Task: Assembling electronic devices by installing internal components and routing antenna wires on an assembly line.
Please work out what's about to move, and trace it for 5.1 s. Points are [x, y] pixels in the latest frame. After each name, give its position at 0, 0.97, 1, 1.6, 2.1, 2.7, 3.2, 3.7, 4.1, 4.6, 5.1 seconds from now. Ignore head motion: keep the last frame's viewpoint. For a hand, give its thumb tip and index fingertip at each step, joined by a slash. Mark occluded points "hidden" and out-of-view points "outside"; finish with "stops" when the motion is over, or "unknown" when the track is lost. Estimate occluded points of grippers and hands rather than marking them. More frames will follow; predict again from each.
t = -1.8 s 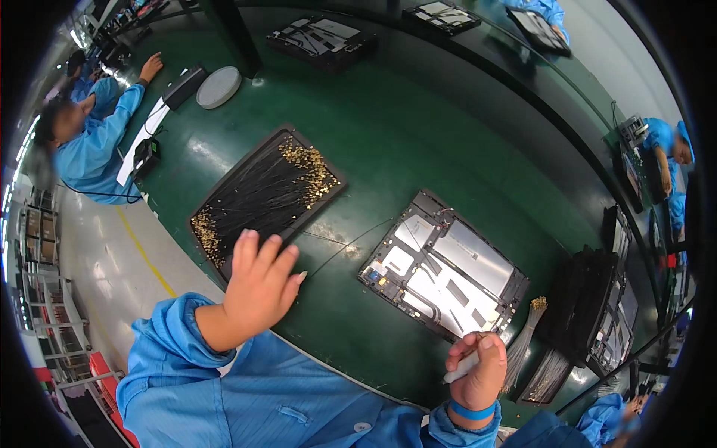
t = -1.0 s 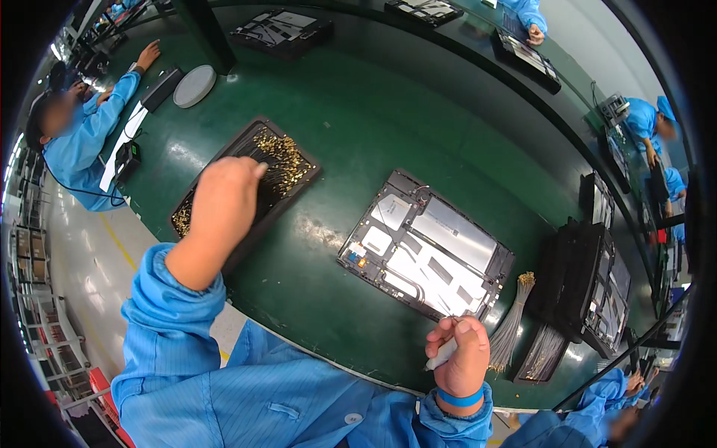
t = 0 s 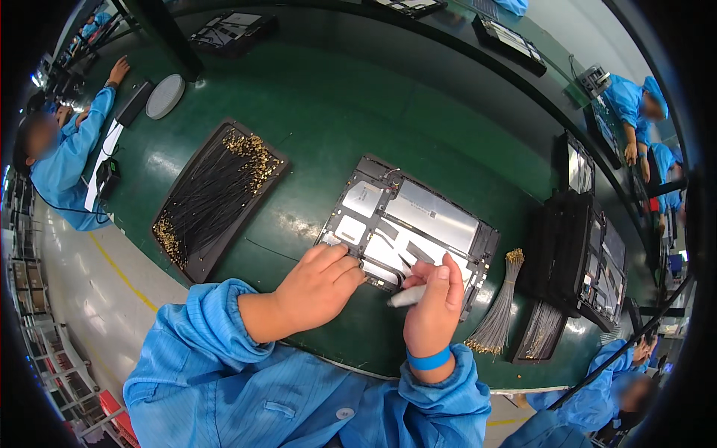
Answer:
small white glue bottle: [408, 297] [406, 284] [405, 279] [381, 270] [400, 264] [404, 260] hidden hidden hidden hidden hidden
thin black antenna wire: [280, 254] [291, 244] [287, 239] [283, 241] [312, 255] [346, 271] [357, 286] hidden hidden hidden [357, 291]
left hand: [353, 285]/[361, 276] [357, 287]/[364, 274] [358, 286]/[364, 272] [356, 279]/[361, 267] [324, 242]/[333, 261] [345, 301]/[343, 291] [344, 287]/[351, 284] [339, 266]/[345, 265] [323, 243]/[323, 252] [318, 258]/[323, 264] [337, 273]/[344, 278]
right hand: [437, 272]/[435, 256] [431, 273]/[423, 264] [433, 272]/[425, 263] [393, 259]/[395, 259] [430, 243]/[423, 232] [436, 239]/[428, 225] [368, 244]/[369, 223] [347, 232]/[352, 221] [342, 228]/[349, 227] [339, 243]/[348, 240] [375, 245]/[374, 235]

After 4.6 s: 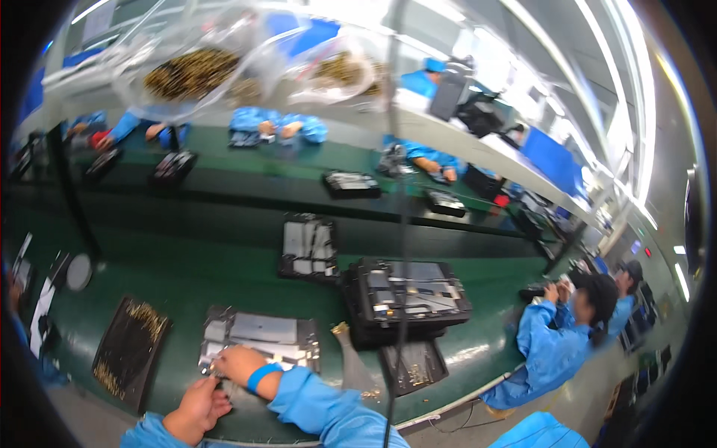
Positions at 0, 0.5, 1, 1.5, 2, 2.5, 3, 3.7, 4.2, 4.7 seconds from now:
small white glue bottle: hidden hidden hidden hidden hidden hidden hidden [319, 399] [314, 384] [309, 386]
thin gray antenna wire: hidden hidden hidden hidden hidden [380, 398] [383, 398] [291, 402] [222, 392] [224, 390]
left hand: [210, 377]/[217, 382] [223, 380]/[233, 387] [227, 382]/[239, 388] [208, 374]/[226, 388] [218, 379]/[229, 388] [241, 397]/[246, 402] [256, 413]/[253, 404] [280, 393]/[283, 384] stops
right hand: [218, 362]/[226, 361] [238, 355]/[240, 352] [236, 360]/[238, 354] [265, 357]/[267, 359] [382, 411]/[390, 406] [386, 407]/[389, 408] [386, 417]/[389, 418] [328, 371]/[328, 365] [334, 373]/[336, 363] [326, 383]/[330, 369]

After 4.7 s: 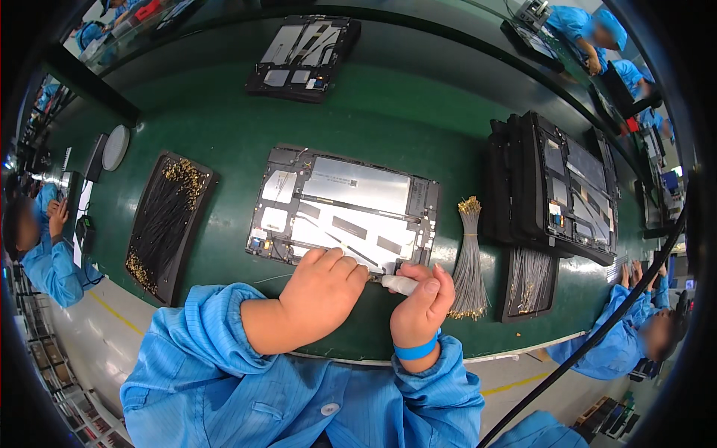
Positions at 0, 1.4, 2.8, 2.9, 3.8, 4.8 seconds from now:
open tablet chassis: [344, 212] [366, 115] [317, 51] stops
open tablet chassis: [303, 56] [303, 56] [330, 164] [370, 249] [396, 226] [396, 226]
small white glue bottle: [399, 284] [445, 207] hidden hidden [357, 310] [396, 331]
left hand: [353, 287]/[359, 274] [258, 101]/[264, 104] [231, 149]/[249, 147] [299, 217]/[302, 210] [309, 291]/[321, 265] [351, 295]/[361, 283]
right hand: [424, 286]/[434, 263] [451, 141]/[438, 152] [306, 312]/[304, 296] [299, 364]/[290, 347] [346, 277]/[329, 272] [374, 290]/[364, 299]

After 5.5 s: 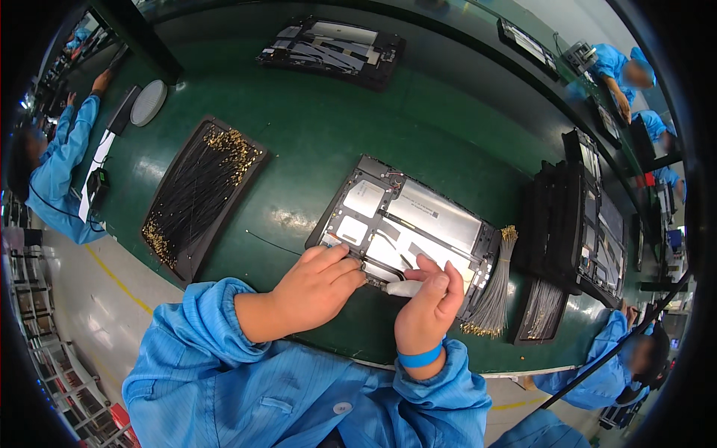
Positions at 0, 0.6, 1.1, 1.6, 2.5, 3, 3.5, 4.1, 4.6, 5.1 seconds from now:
small white glue bottle: [404, 289] [396, 297] [409, 271] [398, 263] hidden hidden hidden [459, 325] [450, 322] [439, 313]
thin black antenna wire: [280, 246] [282, 247] [321, 271] [358, 291] [403, 213] stops
thin gray antenna wire: hidden hidden hidden hidden [497, 328] [499, 335] [418, 385] [341, 292] [341, 292] hidden
left hand: [352, 287]/[361, 278] [352, 288]/[360, 275] [296, 237]/[301, 236] [349, 286]/[354, 292] [327, 259]/[334, 280] [340, 281]/[339, 290] [395, 384]/[416, 374] [405, 313]/[415, 304] [403, 314]/[412, 304] [401, 304]/[408, 295]
right hand: [434, 278]/[443, 257] [382, 272]/[388, 266] [445, 257]/[447, 240] [393, 252]/[395, 227] [489, 343]/[496, 341] [495, 353]/[493, 354] [427, 388]/[421, 389] [490, 325]/[491, 307] [474, 332]/[480, 309] [447, 303]/[450, 296]

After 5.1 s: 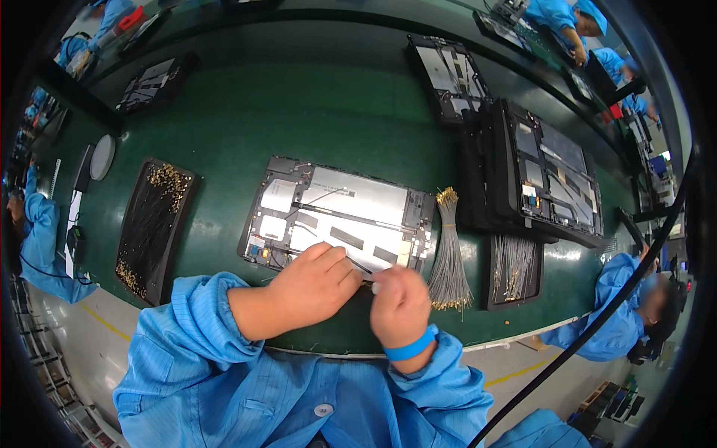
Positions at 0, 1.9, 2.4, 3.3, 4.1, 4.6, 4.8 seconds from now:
open tablet chassis: [450, 76] [407, 61] [345, 245] [349, 227] stops
small white glue bottle: [378, 288] [406, 134] [391, 192] [344, 347] [298, 318] [358, 357] [369, 328]
left hand: [342, 286]/[348, 275] [301, 130]/[310, 150] [285, 204]/[290, 199] [285, 317]/[291, 298] [173, 219]/[171, 201] [306, 334]/[316, 318] [304, 308]/[313, 293]
right hand: [383, 276]/[387, 268] [430, 92]/[417, 106] [293, 374]/[293, 367] [318, 295]/[302, 312] [281, 263]/[274, 271] [333, 322]/[325, 327] [368, 283]/[358, 281]

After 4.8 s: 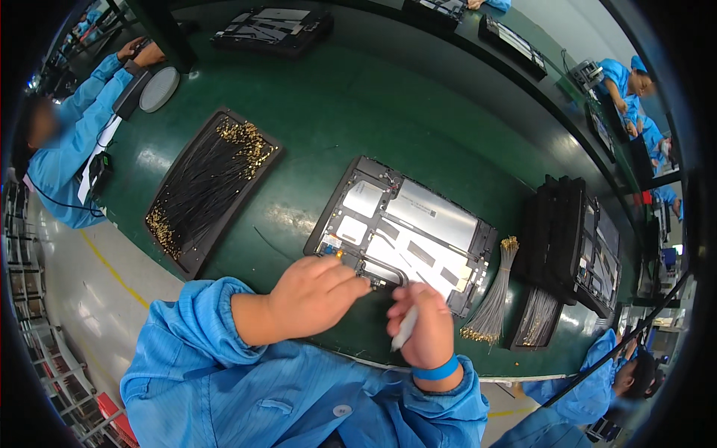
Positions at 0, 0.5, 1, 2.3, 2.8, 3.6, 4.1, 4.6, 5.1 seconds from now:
small white glue bottle: [404, 328] [402, 284] [387, 300] [393, 251] hidden hidden [428, 379] [455, 317] [452, 314]
thin black antenna wire: [276, 249] [283, 244] [284, 245] [354, 292] [385, 261] [432, 212] stops
thin gray antenna wire: hidden hidden hidden hidden hidden [475, 349] [342, 308] [342, 277] [342, 280]
left hand: [353, 299]/[366, 287] [353, 286]/[367, 274] [353, 287]/[363, 272] [334, 310]/[337, 304] [323, 264]/[330, 274] [352, 324]/[352, 309] [392, 363]/[405, 352] [407, 308]/[415, 299] [405, 309]/[414, 298]
right hand: [415, 290]/[404, 285] [425, 286]/[435, 264] [368, 279]/[377, 268] [382, 247]/[381, 231] [369, 237]/[374, 233] [461, 375]/[461, 373] [410, 365]/[403, 363] [481, 315]/[490, 300] [472, 322]/[483, 304]

